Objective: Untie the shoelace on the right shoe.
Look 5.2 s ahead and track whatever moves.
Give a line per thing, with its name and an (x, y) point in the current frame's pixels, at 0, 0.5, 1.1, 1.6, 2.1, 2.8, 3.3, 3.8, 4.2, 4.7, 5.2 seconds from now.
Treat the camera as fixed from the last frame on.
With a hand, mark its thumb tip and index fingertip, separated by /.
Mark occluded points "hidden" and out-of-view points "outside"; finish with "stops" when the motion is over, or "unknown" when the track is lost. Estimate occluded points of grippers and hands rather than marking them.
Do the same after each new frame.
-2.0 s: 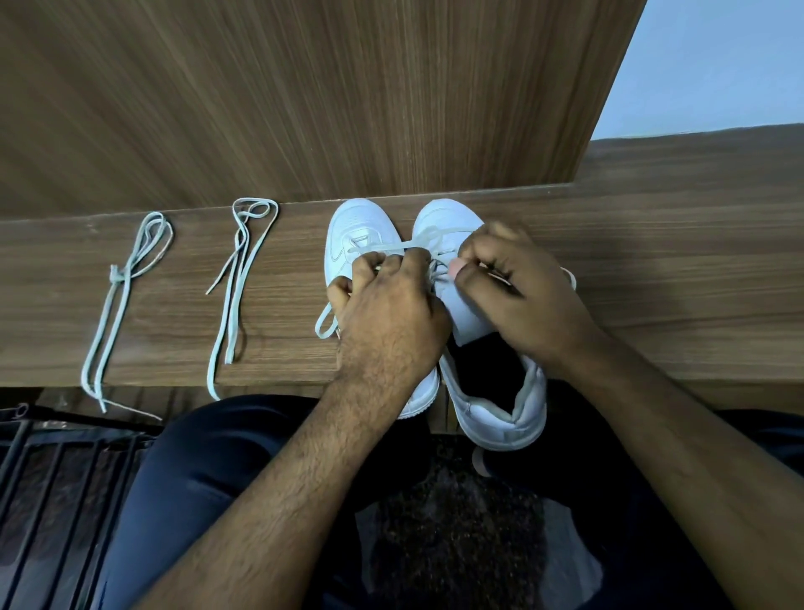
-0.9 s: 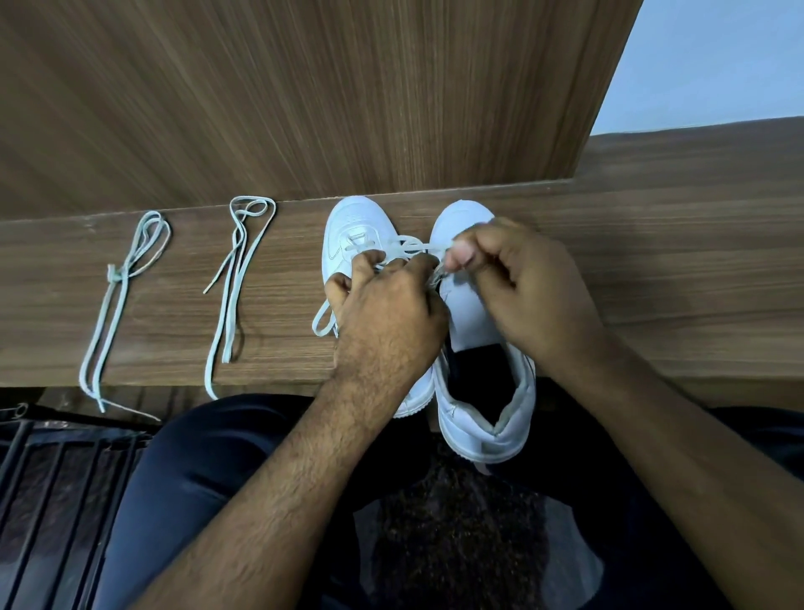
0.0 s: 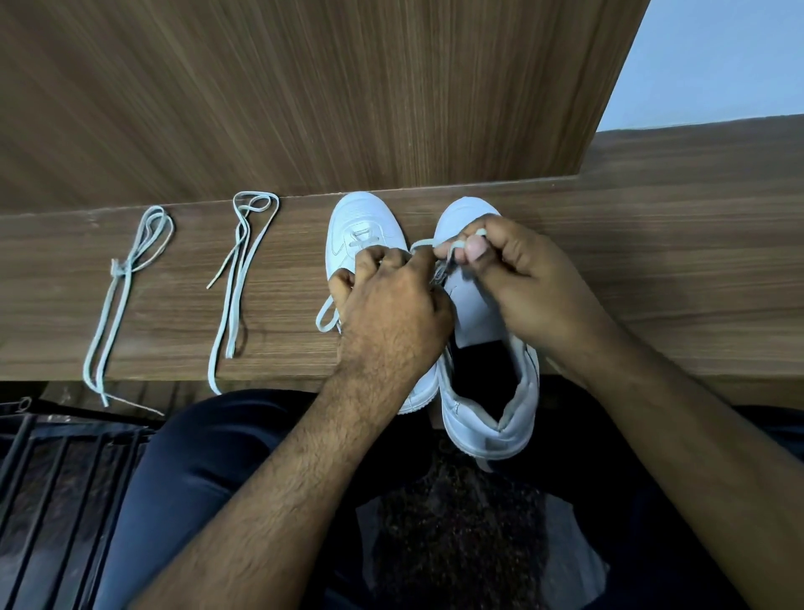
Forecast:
white shoelace: (452, 252) (459, 265) (458, 266) (470, 240) (452, 268) (491, 255) (460, 261) (474, 263) (452, 249) (455, 267) (413, 273)
left hand: (432, 283)/(432, 252) (434, 282)/(427, 211) (430, 281)/(435, 238) (429, 282)/(440, 250) (429, 281)/(427, 269) (429, 277)/(456, 249) (447, 238)/(413, 270) (482, 271)/(466, 282) (416, 217)/(429, 237) (439, 262)/(415, 296) (383, 198)/(386, 243)
right hand: (464, 239)/(455, 263) (466, 280)/(468, 263) (462, 272)/(460, 268) (465, 242)/(470, 254) (474, 286)/(470, 286) (497, 241)/(509, 222) (483, 264)/(474, 256) (481, 266)/(465, 250) (487, 261)/(479, 249) stops

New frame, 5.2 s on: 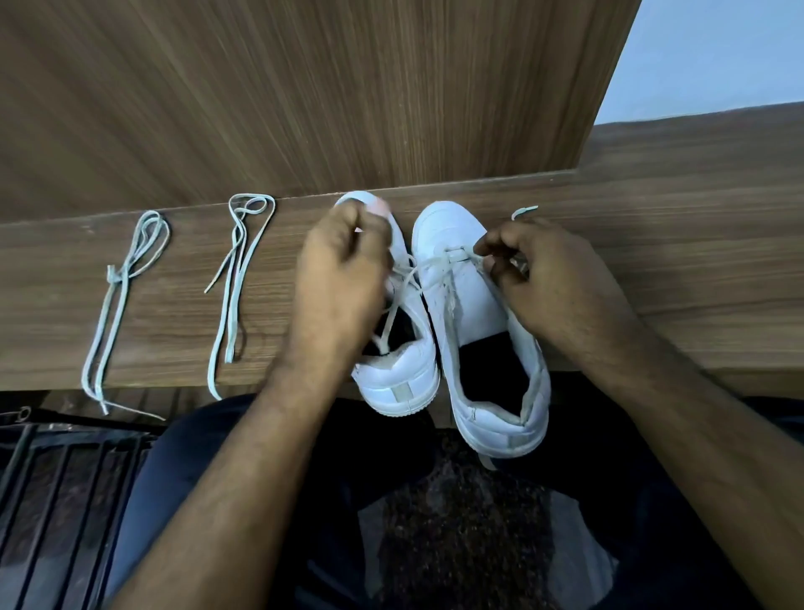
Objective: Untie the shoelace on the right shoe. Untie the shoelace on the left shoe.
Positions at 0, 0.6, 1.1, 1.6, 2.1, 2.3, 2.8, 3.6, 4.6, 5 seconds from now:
white sneaker: (482, 327) (482, 327) (480, 328) (480, 328) (482, 329) (483, 329) (481, 330) (510, 331) (510, 331) (483, 330)
white shoelace: (412, 272) (363, 230) (401, 252) (368, 246) (386, 223) (368, 240) (375, 288) (527, 123) (611, 178) (593, 202)
left hand: (380, 197)/(384, 242) (321, 168)/(345, 190) (400, 239)/(393, 254) (362, 186)/(362, 223) (384, 208)/(394, 237) (358, 189)/(369, 217) (377, 283)/(375, 267) (552, 40)/(562, 75) (508, 160)/(487, 147) (437, 250)/(414, 249)
right hand: (487, 257)/(475, 245) (484, 258)/(474, 251) (479, 260)/(468, 251) (476, 262)/(468, 251) (478, 261)/(469, 251) (479, 260)/(470, 253) (475, 262)/(466, 255) (587, 123)/(506, 176) (537, 201)/(544, 190) (473, 313)/(468, 280)

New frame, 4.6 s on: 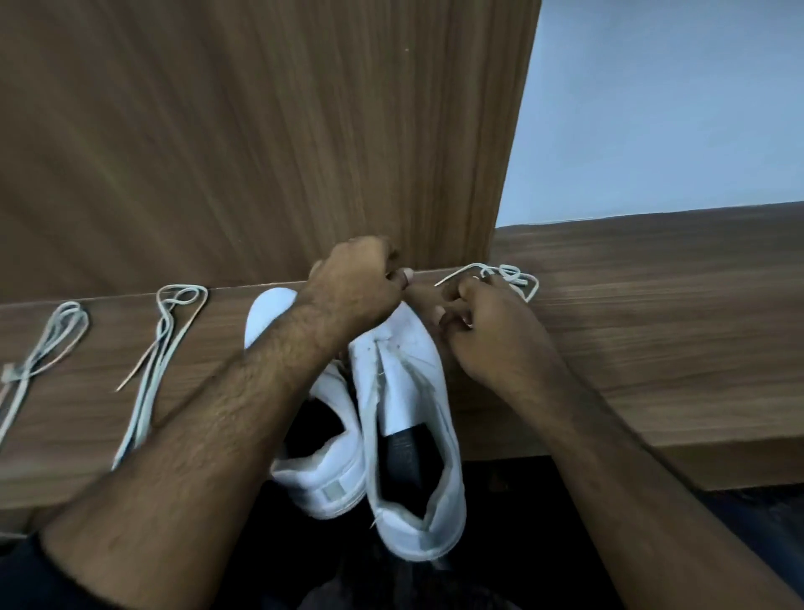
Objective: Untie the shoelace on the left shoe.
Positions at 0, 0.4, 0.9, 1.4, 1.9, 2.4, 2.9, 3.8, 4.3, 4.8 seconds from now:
white sneaker: (407, 425) (372, 441) (370, 376) (288, 420) stops
white sneaker: (312, 409) (294, 412) (299, 408) (293, 438) (290, 440) (289, 441) (281, 445) (284, 442) (293, 439) (296, 436)
white shoelace: (505, 278) (489, 300) stops
white shoelace: (269, 393) (269, 393) (269, 393) (213, 434) (204, 441) (218, 439) (176, 458) (198, 419) (219, 431) (110, 443)
left hand: (410, 267)/(394, 254) (348, 349)/(326, 348) (336, 386)/(304, 340) (289, 416)/(272, 402) (272, 408)/(277, 407) (271, 395)/(277, 401) (280, 409)/(270, 405) (275, 401)/(271, 404) (286, 391)/(282, 397) (212, 267)/(246, 332)
right hand: (435, 304)/(444, 292) (377, 414)/(377, 378) (416, 312)/(405, 302) (333, 383)/(311, 366) (329, 378)/(302, 379) (321, 313)/(308, 321) (279, 320)/(303, 339) (314, 269)/(301, 305) (303, 339)/(316, 317) (326, 354)/(320, 349)

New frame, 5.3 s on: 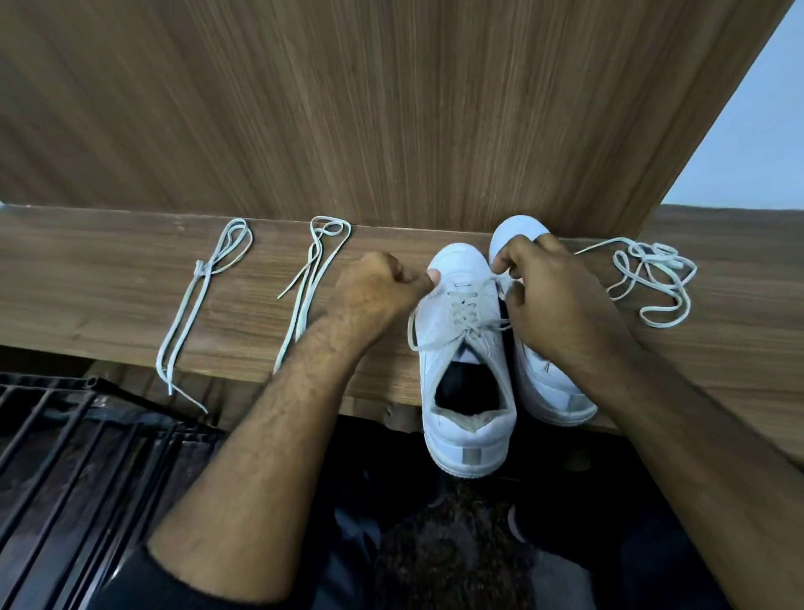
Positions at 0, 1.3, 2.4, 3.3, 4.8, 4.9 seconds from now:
white shoelace: (455, 317) (465, 321) (469, 281) (445, 270) (445, 313) (451, 313)
left hand: (440, 274)/(408, 292) (450, 345)/(463, 320) (453, 197)/(444, 235) (462, 203)/(461, 248) (421, 284)/(435, 279) (427, 280)/(435, 280)
right hand: (512, 282)/(494, 265) (484, 330)/(471, 318) (520, 270)/(505, 254) (487, 278)/(472, 258) (462, 310)/(443, 297) (465, 298)/(461, 296)

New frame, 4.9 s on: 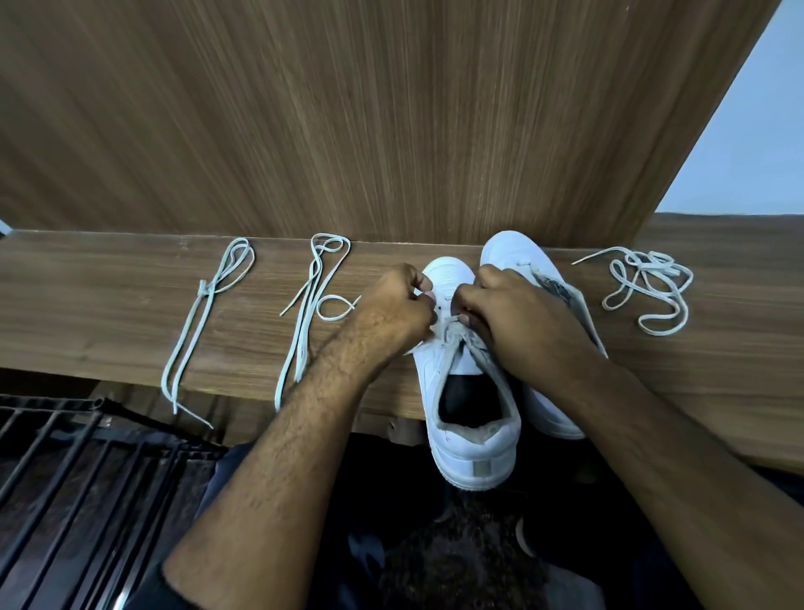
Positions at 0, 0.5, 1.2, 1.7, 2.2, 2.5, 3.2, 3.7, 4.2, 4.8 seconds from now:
white shoelace: (450, 327) (446, 329) (459, 344) (478, 340) (462, 330) (471, 325) (447, 325) stops
left hand: (426, 295)/(433, 295) (462, 363)/(447, 309) (460, 365)/(457, 350) (480, 343)/(464, 344) (488, 334)/(462, 323) (475, 283)/(467, 296) (481, 341)/(452, 309) (430, 353)/(438, 346) (420, 352)/(436, 344) (417, 351)/(436, 343)
right hand: (464, 312)/(460, 310) (451, 327)/(450, 323) (489, 318)/(499, 336) (486, 319)/(503, 341) (487, 318)/(494, 337) (489, 318)/(494, 334) (483, 330)/(456, 336) (475, 297)/(489, 324) (467, 275)/(481, 301) (446, 314)/(462, 322)

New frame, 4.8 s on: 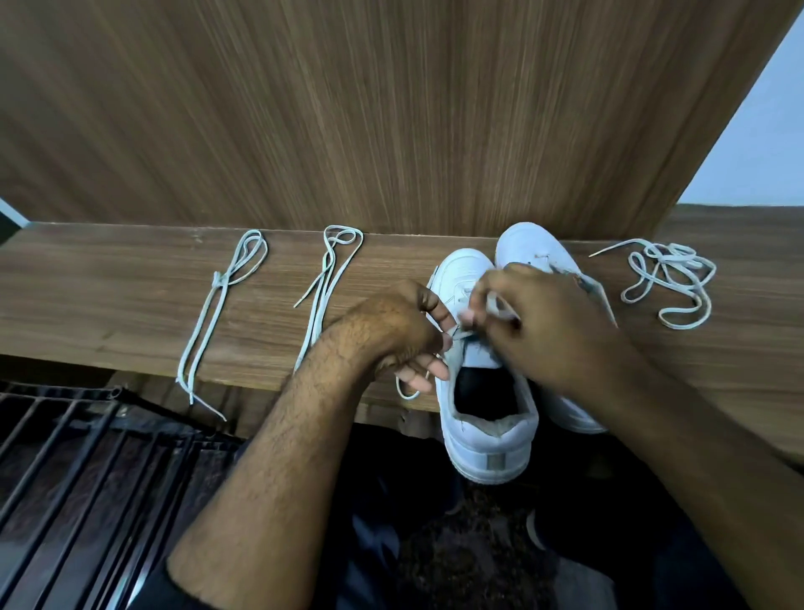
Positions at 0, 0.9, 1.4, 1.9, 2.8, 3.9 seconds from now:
white shoelace: (470, 319) (464, 320) (482, 329) (486, 320) (455, 324) (484, 323)
left hand: (434, 343)/(454, 334) (469, 331)/(468, 309) (460, 342)/(473, 335) (501, 328)/(483, 334) (424, 241)/(421, 252) (450, 335)/(453, 340)
right hand: (465, 305)/(482, 314) (465, 314)/(475, 292) (521, 314)/(508, 319) (516, 314)/(507, 317) (513, 313)/(504, 313) (535, 325)/(517, 334)

